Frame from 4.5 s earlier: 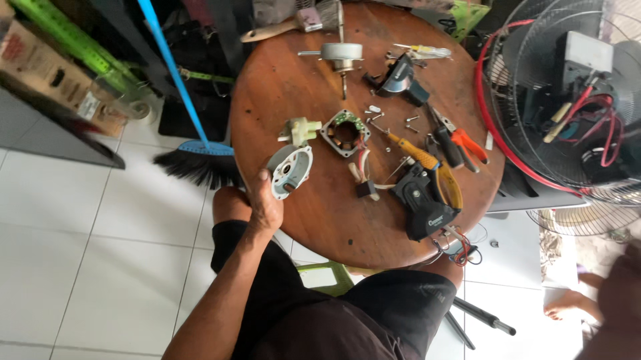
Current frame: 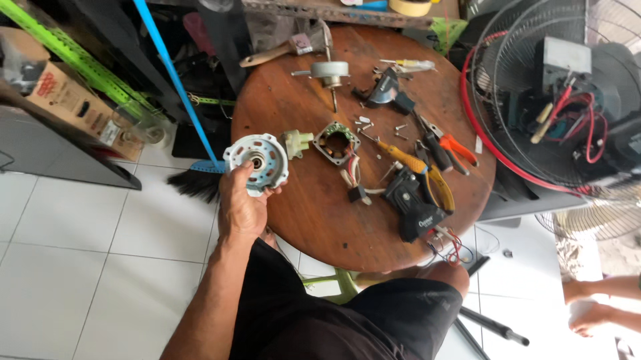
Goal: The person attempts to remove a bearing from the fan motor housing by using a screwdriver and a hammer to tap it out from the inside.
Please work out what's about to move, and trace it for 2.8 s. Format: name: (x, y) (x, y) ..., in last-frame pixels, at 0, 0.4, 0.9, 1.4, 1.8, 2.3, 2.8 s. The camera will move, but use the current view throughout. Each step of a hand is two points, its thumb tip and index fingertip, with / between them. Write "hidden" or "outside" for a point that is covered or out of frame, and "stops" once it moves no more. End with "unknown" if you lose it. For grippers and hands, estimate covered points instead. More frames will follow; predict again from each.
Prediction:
round silver motor housing cover: (256, 163) (256, 170) (247, 184) (248, 167) (255, 167) (276, 182) (282, 183)
left hand: (257, 164)/(258, 160) (262, 173)/(253, 162) (235, 185)/(249, 178) (210, 164)/(236, 152) (218, 173)/(263, 153) (304, 207)/(257, 163) (312, 208)/(267, 171)
right hand: (598, 301)/(594, 294) (439, 234)/(433, 220) (487, 186)/(487, 181) (423, 201)/(421, 190) (452, 220)/(449, 212) (455, 225)/(454, 218) (455, 230)/(453, 222)

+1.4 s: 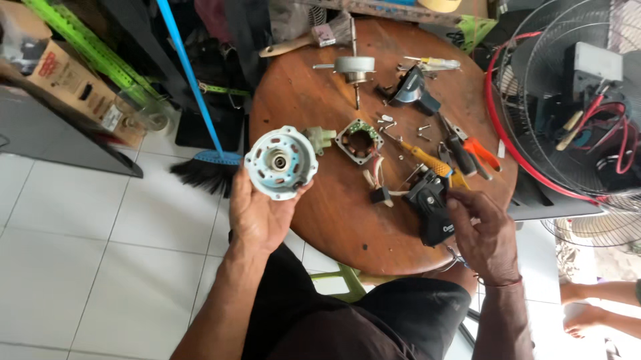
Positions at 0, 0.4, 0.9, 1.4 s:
round silver motor housing cover: (280, 163) (289, 164) (313, 181) (319, 183)
left hand: (243, 159)/(269, 147) (253, 169)/(295, 149) (339, 208)/(297, 161) (346, 210)/(307, 170)
right hand: (454, 206)/(452, 195) (481, 226)/(478, 218) (485, 232)/(483, 224) (485, 237)/(482, 228)

